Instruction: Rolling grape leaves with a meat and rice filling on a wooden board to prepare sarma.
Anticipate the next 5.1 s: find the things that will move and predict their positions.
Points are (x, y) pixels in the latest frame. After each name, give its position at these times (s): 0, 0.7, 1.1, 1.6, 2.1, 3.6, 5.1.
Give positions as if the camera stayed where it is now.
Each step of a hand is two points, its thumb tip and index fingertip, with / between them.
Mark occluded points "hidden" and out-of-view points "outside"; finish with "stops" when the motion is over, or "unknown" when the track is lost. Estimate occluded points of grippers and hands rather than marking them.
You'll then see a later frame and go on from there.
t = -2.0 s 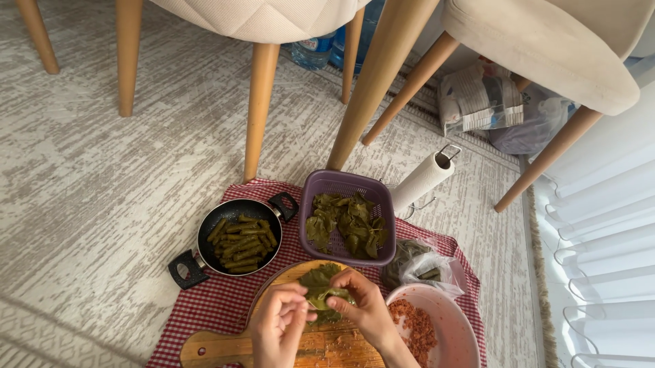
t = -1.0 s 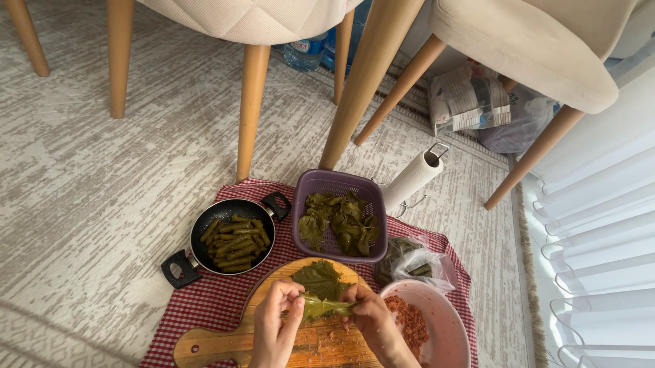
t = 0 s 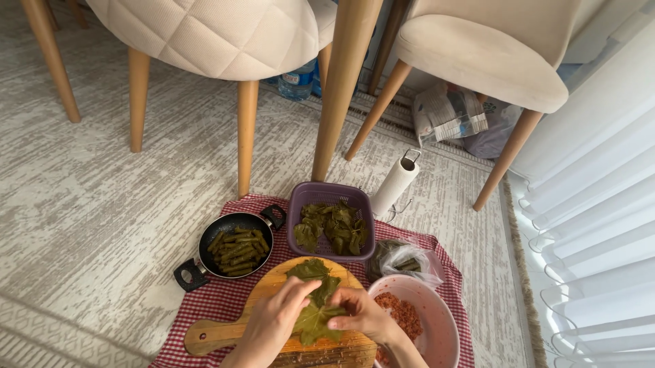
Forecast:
green grape leaf: (316, 321) outside (311, 350) (308, 339) (307, 336) (300, 339) (300, 339)
left hand: (307, 303)/(312, 282) (297, 350)/(299, 337) (285, 330)/(294, 309) (301, 367)/(304, 361) (294, 350)/(302, 335) (287, 348)/(300, 334) (281, 352)/(292, 335)
right hand: (330, 323)/(336, 315) (333, 354)/(340, 348) (325, 326)/(336, 319) outside/(314, 366) (318, 339)/(320, 335) (389, 299)/(383, 303) (413, 299)/(408, 321)

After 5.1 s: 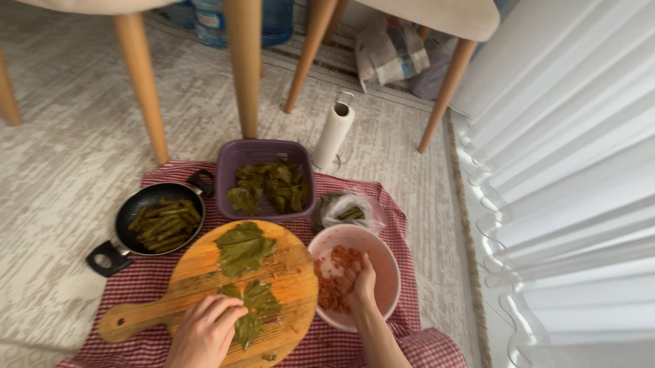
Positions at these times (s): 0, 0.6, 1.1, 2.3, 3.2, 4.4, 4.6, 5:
green grape leaf: (251, 309) (257, 315) (264, 321) (261, 325) (261, 325) (261, 321) (263, 319) (263, 325)
portion of meat and rice filling: (346, 281) (273, 296) (268, 303) (262, 306) stops
left hand: (231, 324)/(243, 306) (228, 314)/(231, 301) (265, 314)/(258, 294) (255, 314)/(255, 306) (257, 316)/(255, 307) (245, 299)/(243, 294) (247, 300)/(246, 295) (252, 308)/(253, 299)
right hand: (368, 253)/(364, 275) (274, 306)/(262, 286) (273, 307)/(269, 294) (268, 311)/(267, 297) (263, 315)/(263, 304) (276, 289)/(275, 285) (273, 291)/(272, 286) (268, 304)/(266, 293)

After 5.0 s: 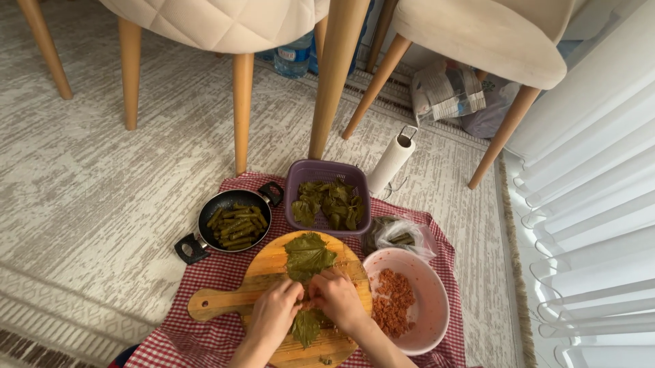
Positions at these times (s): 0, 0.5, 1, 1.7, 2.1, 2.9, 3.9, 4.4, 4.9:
green grape leaf: (306, 322) (301, 307) (299, 306) (308, 314) (309, 310) (309, 320) (308, 324) (306, 320) (302, 323)
left hand: (295, 306)/(297, 297) (301, 337)/(300, 321) (284, 313)/(280, 309) (287, 320)/(303, 305) (304, 329)/(307, 322) (302, 313)/(302, 307) (305, 317)/(300, 307) (300, 317)/(292, 284) (304, 333)/(291, 286)
right hand: (314, 302)/(314, 291) (314, 332)/(303, 309) (308, 330)/(298, 308) (334, 308)/(332, 300) (320, 306)/(315, 297) (314, 308)/(314, 296) (308, 319)/(314, 306) (309, 319)/(315, 307) (308, 329)/(313, 315)

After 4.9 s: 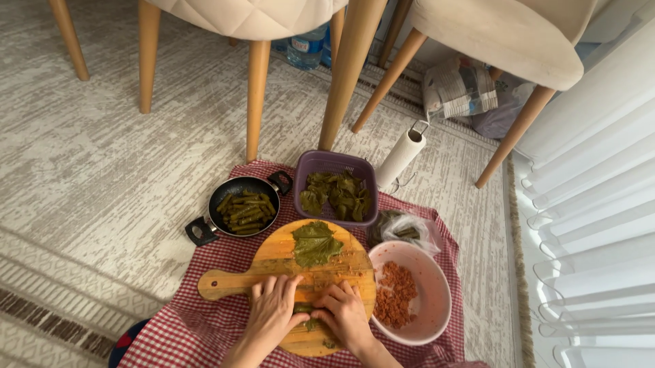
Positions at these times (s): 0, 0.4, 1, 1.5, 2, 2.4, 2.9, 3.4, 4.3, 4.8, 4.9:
green grape leaf: (306, 312) (306, 313) (306, 303) (302, 306) (304, 307) (245, 223) hidden hidden hidden hidden hidden
left hand: (307, 322)/(296, 275) (303, 324)/(295, 275) (305, 310)/(289, 261) (306, 315)/(294, 269) (291, 312)/(289, 298) (253, 224)/(245, 221) (321, 244)/(325, 235) (320, 245)/(319, 239) (318, 244)/(315, 240) (318, 237)/(318, 232) (319, 239)/(319, 234)
right hand: (312, 318)/(317, 304) (311, 324)/(316, 311) (312, 309)/(316, 296) (311, 312)/(315, 302) (337, 313)/(342, 304) (350, 265)/(352, 262) (334, 250)/(338, 244) (326, 246)/(327, 240) (327, 238)/(326, 243) (332, 223)/(329, 219) (322, 239)/(325, 234)

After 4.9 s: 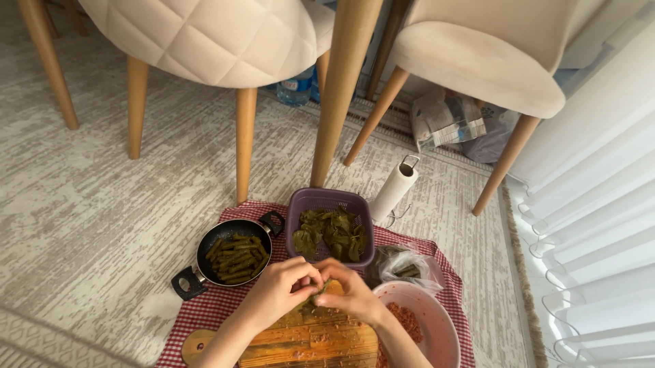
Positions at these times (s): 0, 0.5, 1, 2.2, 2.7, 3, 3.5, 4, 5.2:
broad green grape leaf: (314, 298) (312, 337) (314, 328) (316, 329) (313, 361) (319, 357) (305, 346) (318, 341) (320, 353)
left hand: (315, 289)/(315, 283) (315, 324)/(303, 317) (303, 324)/(298, 321) (302, 321)/(297, 316) (290, 328)/(283, 318) (297, 348)/(298, 336) outside/(306, 340) (315, 345)/(308, 324) (309, 339)/(309, 325)
right hand: (318, 289)/(321, 282) (316, 331)/(328, 321) (318, 334)/(326, 328) (340, 314)/(346, 307) (336, 333)/(340, 318) (327, 313)/(320, 309) (302, 327)/(302, 323) (385, 310)/(381, 298) (394, 303)/(388, 312)

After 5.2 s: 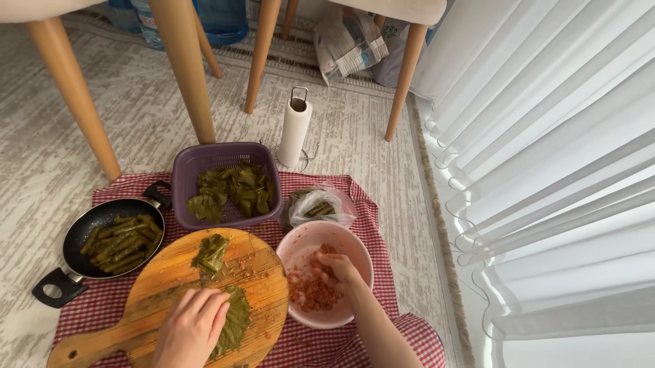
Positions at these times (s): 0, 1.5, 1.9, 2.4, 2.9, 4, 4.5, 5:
broad green grape leaf: (231, 319) (236, 329) (236, 331) (235, 333) (237, 333) (235, 334) (234, 329) (237, 327)
portion of meat and rice filling: (322, 272) (225, 320) (230, 312) (229, 312) (233, 310) (233, 315) (230, 316) hidden
left hand: (225, 308)/(224, 294) (214, 320)/(211, 308) (229, 318)/(226, 304) (229, 322)/(221, 306) (234, 314)/(230, 305) (229, 319)/(229, 308) (209, 309)/(207, 304) (236, 328)/(231, 312)
right hand: (321, 250)/(317, 260) (238, 320)/(224, 301) (241, 321)/(233, 301) (232, 321)/(228, 298) (241, 316)/(239, 300) (239, 317)/(239, 309) (250, 295)/(246, 289) (246, 322)/(237, 313)

